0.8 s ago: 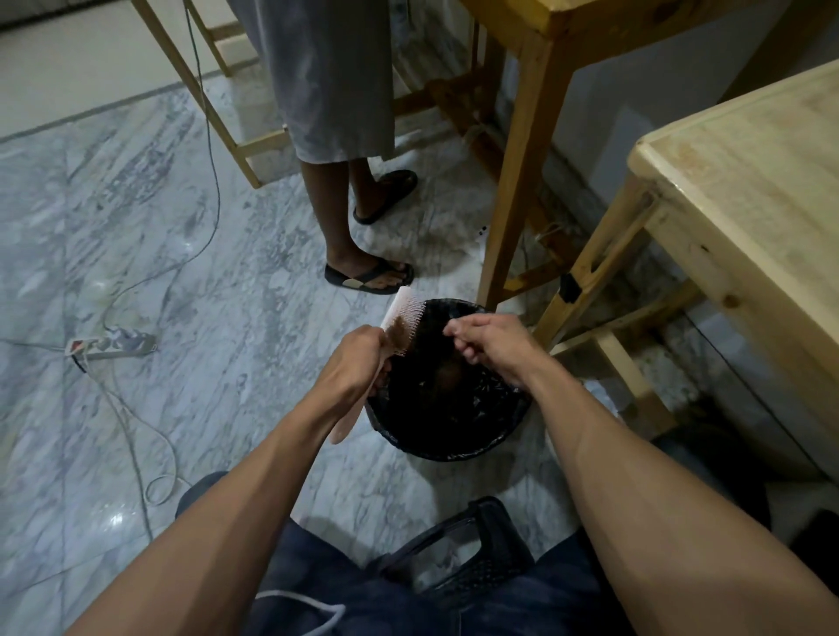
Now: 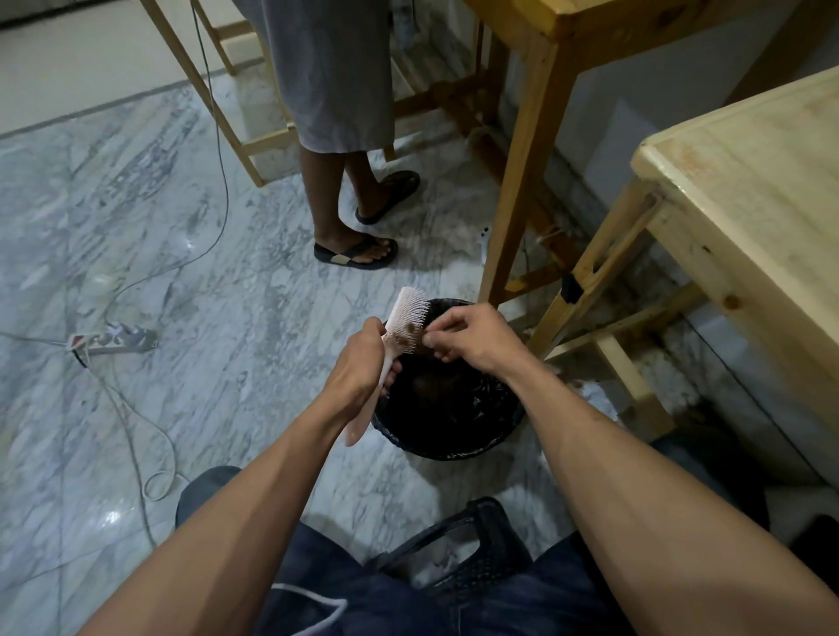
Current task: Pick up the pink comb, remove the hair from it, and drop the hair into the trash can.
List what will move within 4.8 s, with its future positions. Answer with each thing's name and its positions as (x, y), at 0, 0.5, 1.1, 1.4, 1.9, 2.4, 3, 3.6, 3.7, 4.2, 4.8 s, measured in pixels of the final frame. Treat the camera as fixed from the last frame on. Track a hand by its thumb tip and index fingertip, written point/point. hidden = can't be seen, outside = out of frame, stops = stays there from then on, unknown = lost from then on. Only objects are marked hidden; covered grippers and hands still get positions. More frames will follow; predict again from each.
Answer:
pink comb: (388, 354) (389, 351) (397, 338) (385, 343) (371, 333) (394, 342) (393, 357) (409, 353) (418, 343) (424, 277) (822, 51)
brown hair clump: (405, 336) (400, 339) (409, 333) (428, 328) (487, 321) hidden hidden hidden hidden hidden hidden
left hand: (378, 327)/(401, 363) (381, 336)/(393, 361) (391, 330)/(402, 347) (378, 334)/(390, 350) (369, 314)/(375, 333) (387, 319)/(399, 342) (392, 337)/(404, 358) (408, 303)/(430, 351) (437, 329)/(428, 336) (431, 290)/(422, 276) outside/(813, 55)
right hand: (427, 342)/(428, 333) (496, 324)/(501, 329) (417, 326)/(418, 336) (446, 331)/(446, 335) (502, 327)/(497, 330) (424, 297)/(430, 289) (447, 280)/(446, 294) (431, 287)/(431, 302) (437, 276)/(437, 292) (454, 204)/(472, 190) outside

